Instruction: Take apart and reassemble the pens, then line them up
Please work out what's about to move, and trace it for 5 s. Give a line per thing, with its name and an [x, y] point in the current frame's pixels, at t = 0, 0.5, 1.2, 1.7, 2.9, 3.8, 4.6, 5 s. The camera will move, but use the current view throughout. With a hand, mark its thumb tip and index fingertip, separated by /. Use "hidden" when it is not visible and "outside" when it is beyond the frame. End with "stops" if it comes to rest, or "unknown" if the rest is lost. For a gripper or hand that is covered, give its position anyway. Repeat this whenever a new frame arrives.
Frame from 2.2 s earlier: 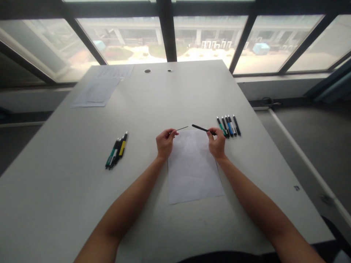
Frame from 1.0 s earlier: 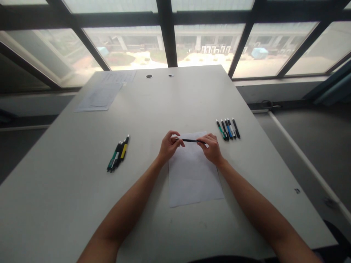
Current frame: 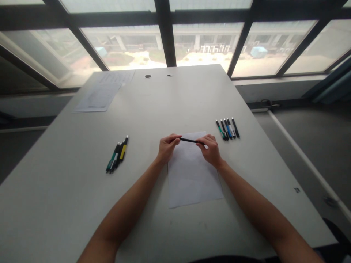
left hand: [181, 139]/[181, 137] [182, 140]/[179, 131] [182, 141]/[180, 138] [182, 141]/[178, 130] [177, 135]/[177, 139] [182, 140]/[181, 138] [183, 141]/[182, 139] [185, 144]/[182, 134]

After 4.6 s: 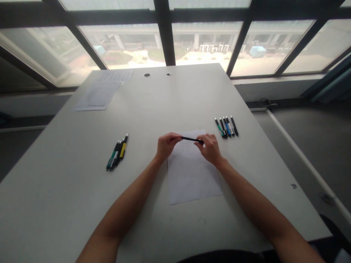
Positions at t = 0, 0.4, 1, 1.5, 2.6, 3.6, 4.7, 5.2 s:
black pen: [193, 140] [193, 142] [193, 142] [193, 142] [194, 144] [212, 150] [204, 144] [198, 144]
left hand: [182, 139]/[182, 137] [185, 142]/[181, 132] [183, 138]/[181, 138] [183, 139]/[182, 136] [183, 140]/[183, 139] [181, 141]/[183, 138] [185, 147]/[188, 142] [198, 161]/[202, 156]
right hand: [195, 143]/[196, 140] [195, 141]/[196, 144] [194, 143]/[195, 145] [195, 142]/[195, 145] [195, 144]/[195, 147] [220, 127]/[211, 131] [197, 140]/[200, 142] [194, 150]/[193, 140]

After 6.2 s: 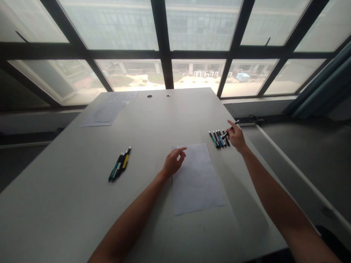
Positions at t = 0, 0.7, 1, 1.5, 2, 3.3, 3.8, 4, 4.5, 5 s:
black pen: [230, 129] [229, 137] stops
green and black pen: [115, 168] [115, 168] [115, 168] [115, 168] hidden [193, 147] stops
left hand: [184, 154]/[187, 148] [184, 155]/[187, 152] [182, 153]/[186, 151] [119, 154]/[120, 153] unknown
right hand: [228, 129]/[227, 121] [227, 136]/[229, 136] [229, 136]/[229, 136] [221, 143]/[221, 143] [217, 150]/[216, 152] [203, 147]/[203, 146] stops

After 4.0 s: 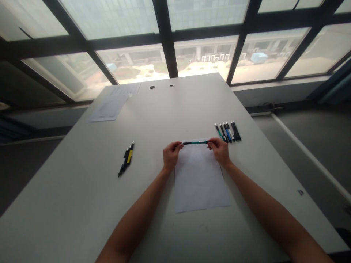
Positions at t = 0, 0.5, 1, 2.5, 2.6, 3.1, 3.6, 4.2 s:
left hand: [182, 144]/[182, 143] [182, 144]/[182, 145] [182, 145]/[183, 147] [181, 144]/[182, 152] [181, 144]/[182, 153] [182, 144]/[184, 150] [186, 147]/[186, 145] [183, 145]/[185, 152]

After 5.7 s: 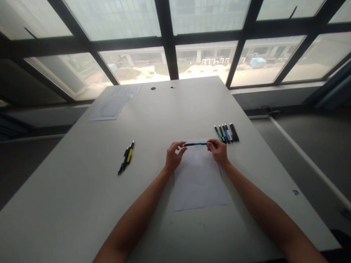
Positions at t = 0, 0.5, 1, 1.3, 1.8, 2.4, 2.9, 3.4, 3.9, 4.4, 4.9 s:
green and black pen: [198, 144] [198, 144] [198, 145] [198, 144] [198, 145] [200, 143] [203, 142] [208, 136] [201, 140] [199, 144] [197, 143]
thin pen refill: hidden hidden hidden hidden hidden [186, 144] [187, 143] [183, 141] [191, 150] [192, 149] [194, 150]
left hand: [187, 147]/[185, 143] [185, 146]/[185, 147] [182, 144]/[185, 151] [187, 147]/[185, 142] [185, 146]/[185, 147] [184, 145]/[184, 144] [184, 145]/[185, 145] [179, 144]/[179, 147] [186, 149]/[186, 148] stops
right hand: [208, 143]/[207, 142] [207, 143]/[207, 143] [207, 144]/[206, 143] [208, 143]/[207, 143] [207, 143]/[207, 143] [209, 142]/[209, 142] [212, 141]/[212, 140] [218, 139]/[218, 137] [209, 142]/[207, 140] [207, 144]/[204, 143] [201, 148]/[200, 149]

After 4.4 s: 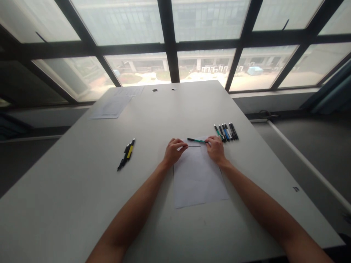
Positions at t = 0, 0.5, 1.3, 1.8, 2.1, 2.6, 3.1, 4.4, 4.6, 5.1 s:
thin pen refill: [192, 146] [194, 147] [196, 143] [195, 145] [197, 143] [199, 139] [196, 143] [195, 146] [195, 146] [187, 137]
right hand: [207, 142]/[204, 141] [201, 145]/[200, 147] [204, 142]/[202, 145] [200, 145]/[200, 147] [202, 143]/[201, 145] [206, 140]/[205, 142] [203, 143]/[202, 145] [200, 144]/[200, 147] [200, 145]/[199, 147] [203, 142]/[202, 140]

